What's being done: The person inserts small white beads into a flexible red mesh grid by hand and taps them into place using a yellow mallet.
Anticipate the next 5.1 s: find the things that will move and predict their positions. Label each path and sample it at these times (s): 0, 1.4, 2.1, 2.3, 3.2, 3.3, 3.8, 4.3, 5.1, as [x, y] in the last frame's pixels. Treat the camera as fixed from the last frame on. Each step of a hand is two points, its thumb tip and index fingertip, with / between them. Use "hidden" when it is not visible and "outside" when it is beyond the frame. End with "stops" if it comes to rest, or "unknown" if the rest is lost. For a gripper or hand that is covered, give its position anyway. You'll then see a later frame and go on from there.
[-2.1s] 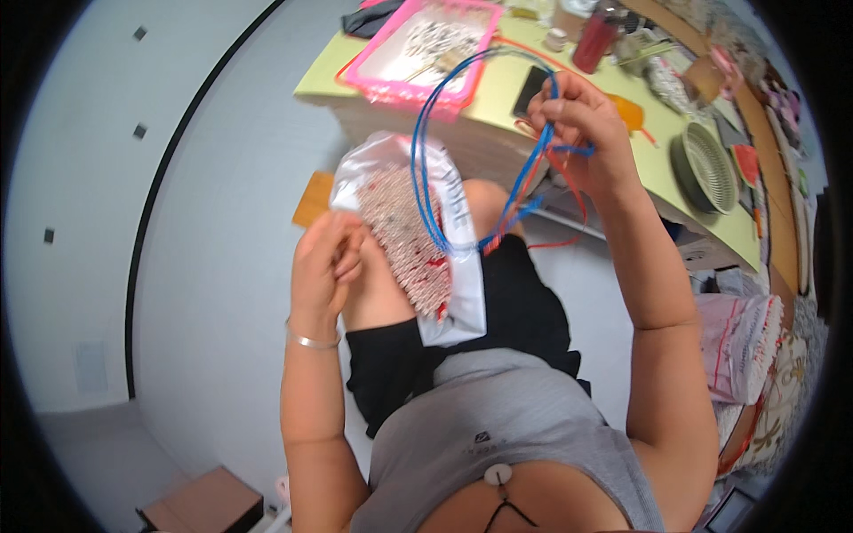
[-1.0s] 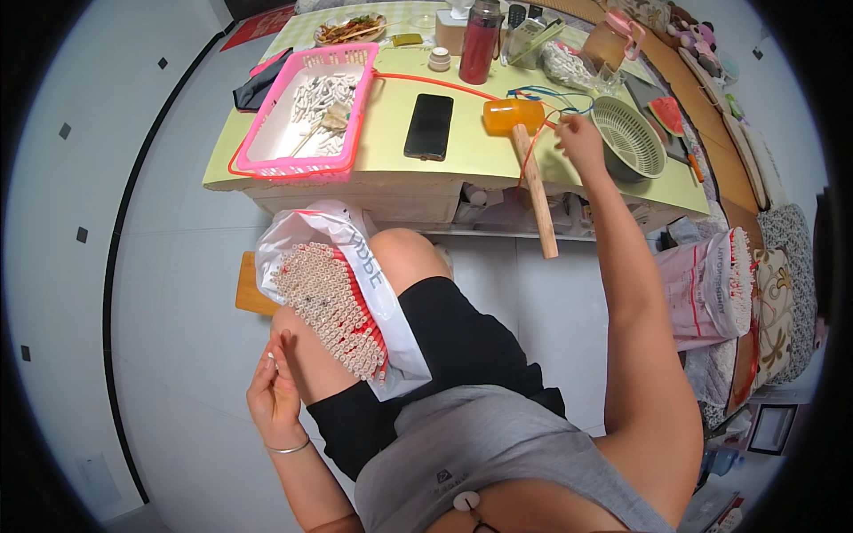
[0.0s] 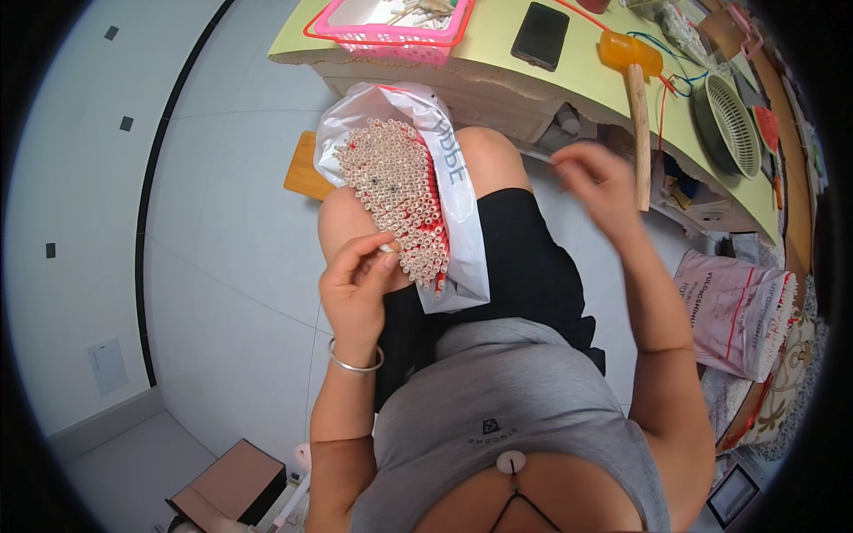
left hand: [386, 253]/[383, 235] [455, 309]/[464, 300] [455, 313]/[464, 305] [455, 312]/[465, 304] [456, 316]/[467, 307] [456, 317]/[467, 308] [458, 320]/[471, 310] [457, 319]/[469, 309] [439, 308]/[444, 297]
right hand: [565, 167]/[559, 158] [438, 240]/[422, 225] [433, 234]/[428, 227] [432, 234]/[423, 227] [424, 241]/[417, 230] [425, 241]/[419, 229] [431, 244]/[420, 231] [426, 238]/[417, 222] [422, 255]/[413, 241]

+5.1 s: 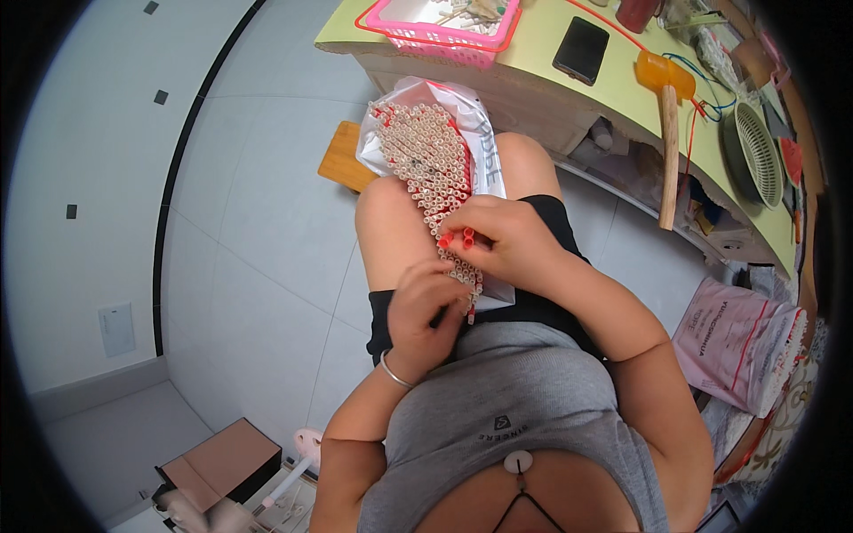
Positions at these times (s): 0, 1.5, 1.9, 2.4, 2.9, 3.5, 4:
small bunch of red tubes: [458, 240] [378, 240] [367, 252] [373, 231] [401, 235] [432, 248] [402, 227]
small white bead: hidden [352, 248] [343, 255] [336, 231] [363, 237] [391, 256] [363, 228]
left hand: [465, 299]/[471, 288] [334, 250]/[332, 245] [335, 253]/[332, 257] [254, 186]/[300, 171] [394, 21]/[391, 27] [455, 30]/[456, 32] [380, 82]/[374, 69]
right hand: [455, 245]/[447, 230] [359, 246]/[345, 231] [357, 260]/[342, 252] [359, 237]/[344, 223] [378, 253]/[376, 214] [408, 262]/[407, 226] [370, 237]/[374, 216]

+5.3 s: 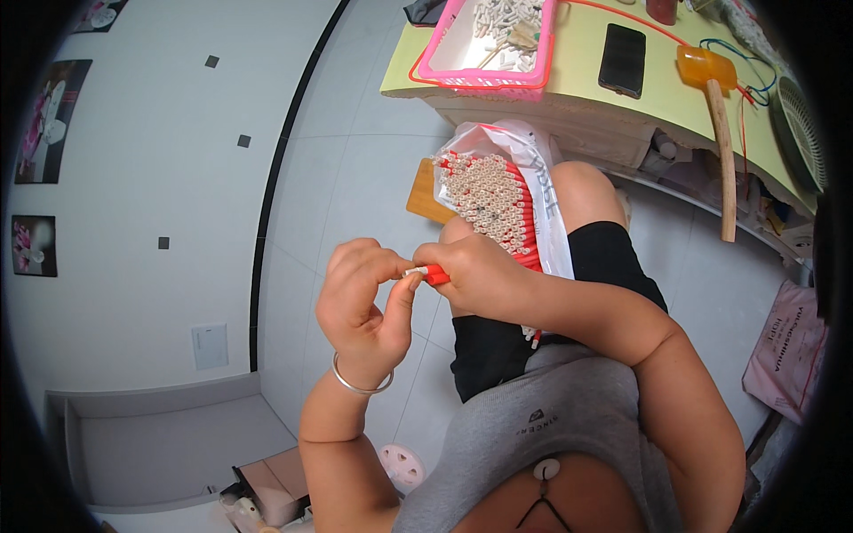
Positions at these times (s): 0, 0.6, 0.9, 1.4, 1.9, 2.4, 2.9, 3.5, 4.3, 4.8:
small bunch of red tubes: [437, 274] [470, 262] [486, 269] [485, 276] [467, 249] [463, 241] [467, 247] [470, 248] [468, 258] [484, 221]
small white bead: [414, 272] [444, 260] [463, 270] [460, 278] [442, 245] hidden hidden hidden hidden hidden
small white bead: hidden hidden hidden hidden [411, 208] [448, 254] [449, 246] [443, 250] [487, 221] [514, 204]
left hand: [418, 270]/[406, 270] [391, 120]/[399, 108] [491, 59]/[495, 56] [513, 62]/[513, 60] [414, 179]/[404, 161] [439, 271]/[435, 262] [452, 247]/[456, 237] [462, 249]/[455, 237] [467, 260]/[465, 250] [479, 239]/[461, 208]
right hand: [422, 278]/[427, 269] [447, 264]/[443, 250] [460, 269]/[455, 254] [464, 276]/[459, 259] [441, 254]/[441, 236] [453, 245]/[438, 174] [446, 256]/[430, 183] [447, 260]/[427, 191] [436, 269]/[421, 222] [466, 229]/[465, 217]

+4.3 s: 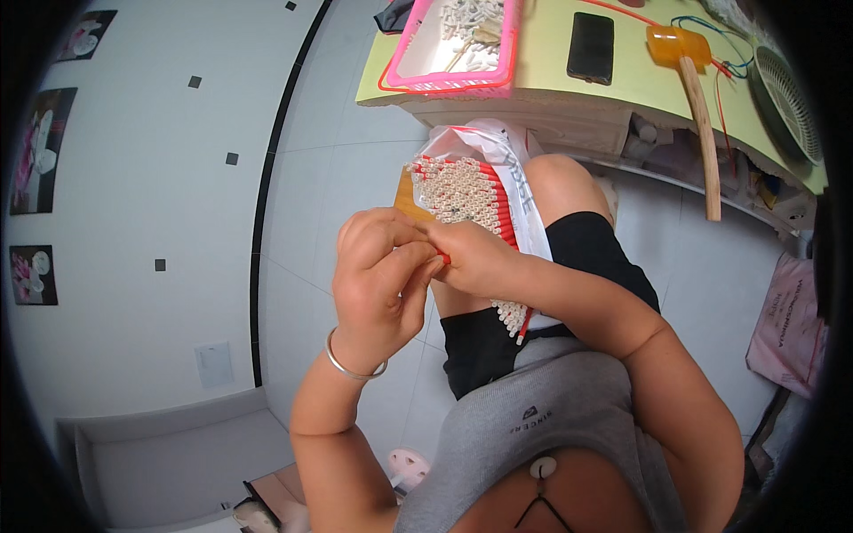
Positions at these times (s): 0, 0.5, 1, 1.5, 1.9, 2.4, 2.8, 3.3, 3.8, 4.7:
small bunch of red tubes: [444, 260] [456, 222] [469, 210] [463, 229] [467, 221] [504, 194] [507, 215] [513, 218] [528, 227] [469, 231]
small white bead: [469, 222] [495, 202] [510, 164] [467, 240] [434, 297] [399, 354] hidden hidden hidden [383, 286]
left hand: [437, 262]/[432, 253] [454, 240]/[434, 211] [478, 214]/[495, 202] [459, 213]/[470, 190] [453, 214]/[477, 204] [505, 217]/[503, 205] [421, 255]/[420, 249] [500, 332]/[502, 328] [516, 322]/[517, 323] [384, 287]/[376, 288]
right hand: [413, 273]/[395, 228] [437, 232]/[438, 220] [450, 224]/[436, 168] [482, 213]/[465, 183] [686, 125]/[700, 103] [616, 166]/[607, 128] [502, 208]/[493, 201] [513, 217]/[510, 204] [521, 229]/[530, 210] [459, 242]/[444, 203]

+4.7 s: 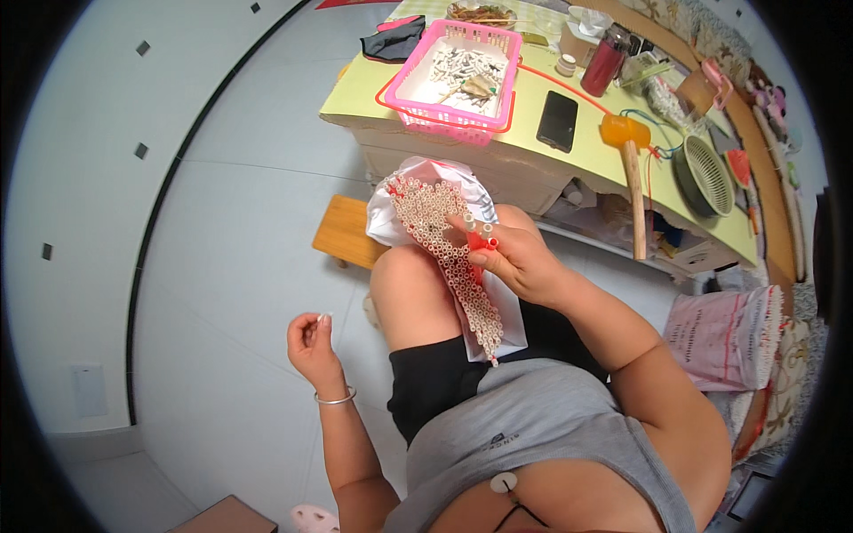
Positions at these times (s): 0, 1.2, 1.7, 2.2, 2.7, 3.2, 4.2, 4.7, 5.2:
yellow mallet with wooden handle: [632, 163] [632, 163] [632, 163] [632, 163] [632, 163] [629, 162] [679, 112] [633, 140] [668, 83]
small bunch of red tubes: [481, 248] [444, 224] [430, 230] [473, 209] [459, 266] [458, 265] [456, 197] [481, 192] [466, 192]
small white bead: [323, 317] [503, 207] [481, 193] [464, 182] hidden hidden hidden hidden hidden
left hand: [324, 317]/[316, 318] [468, 205]/[477, 195] [442, 209]/[463, 205] [422, 201]/[419, 177] [475, 274]/[465, 267] [462, 269]/[464, 254] [488, 174]/[479, 215] [500, 195]/[480, 225] [486, 192]/[468, 220]
right hand: [472, 257]/[454, 221] [436, 225]/[417, 221] [422, 236]/[407, 235] [453, 208]/[432, 199] [462, 255]/[446, 253] [622, 199]/[638, 166] [678, 220]/[676, 181] [663, 258]/[669, 228] [681, 223]/[684, 190]

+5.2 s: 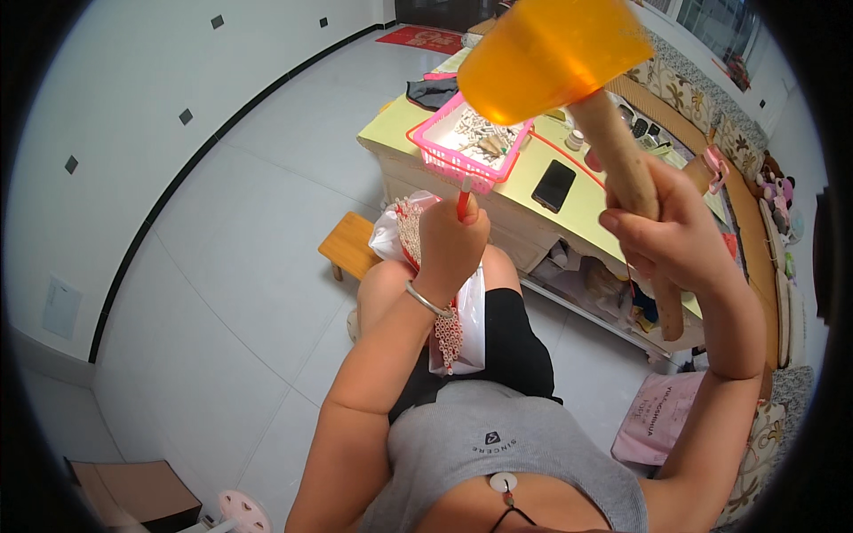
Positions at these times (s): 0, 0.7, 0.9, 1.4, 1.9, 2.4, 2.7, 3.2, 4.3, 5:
yellow mallet with wooden handle: [604, 131] [595, 183] [596, 192] [594, 203] [598, 200] [589, 198] [587, 198] [563, 208] [583, 198] [584, 227]
small bunch of red tubes: [462, 208] [461, 279] [451, 290] [455, 289] [473, 268] [450, 270] [462, 228] [482, 232] [462, 266] [459, 282]
left hand: [478, 213]/[459, 229] [454, 264]/[454, 268] [448, 300]/[441, 298] [452, 293]/[451, 288] [448, 236]/[452, 227] [466, 246]/[467, 239] [471, 231]/[475, 223] [490, 225]/[481, 239] [460, 233]/[461, 242] [455, 273]/[457, 267]
right hand: [604, 224]/[612, 205] [584, 246]/[590, 243] [583, 254]/[589, 254] [578, 263]/[583, 265] [584, 261]/[587, 261] [585, 274]/[588, 268] [586, 288]/[592, 271] [577, 291]/[586, 269] [573, 259]/[581, 259] [568, 283]/[575, 284]

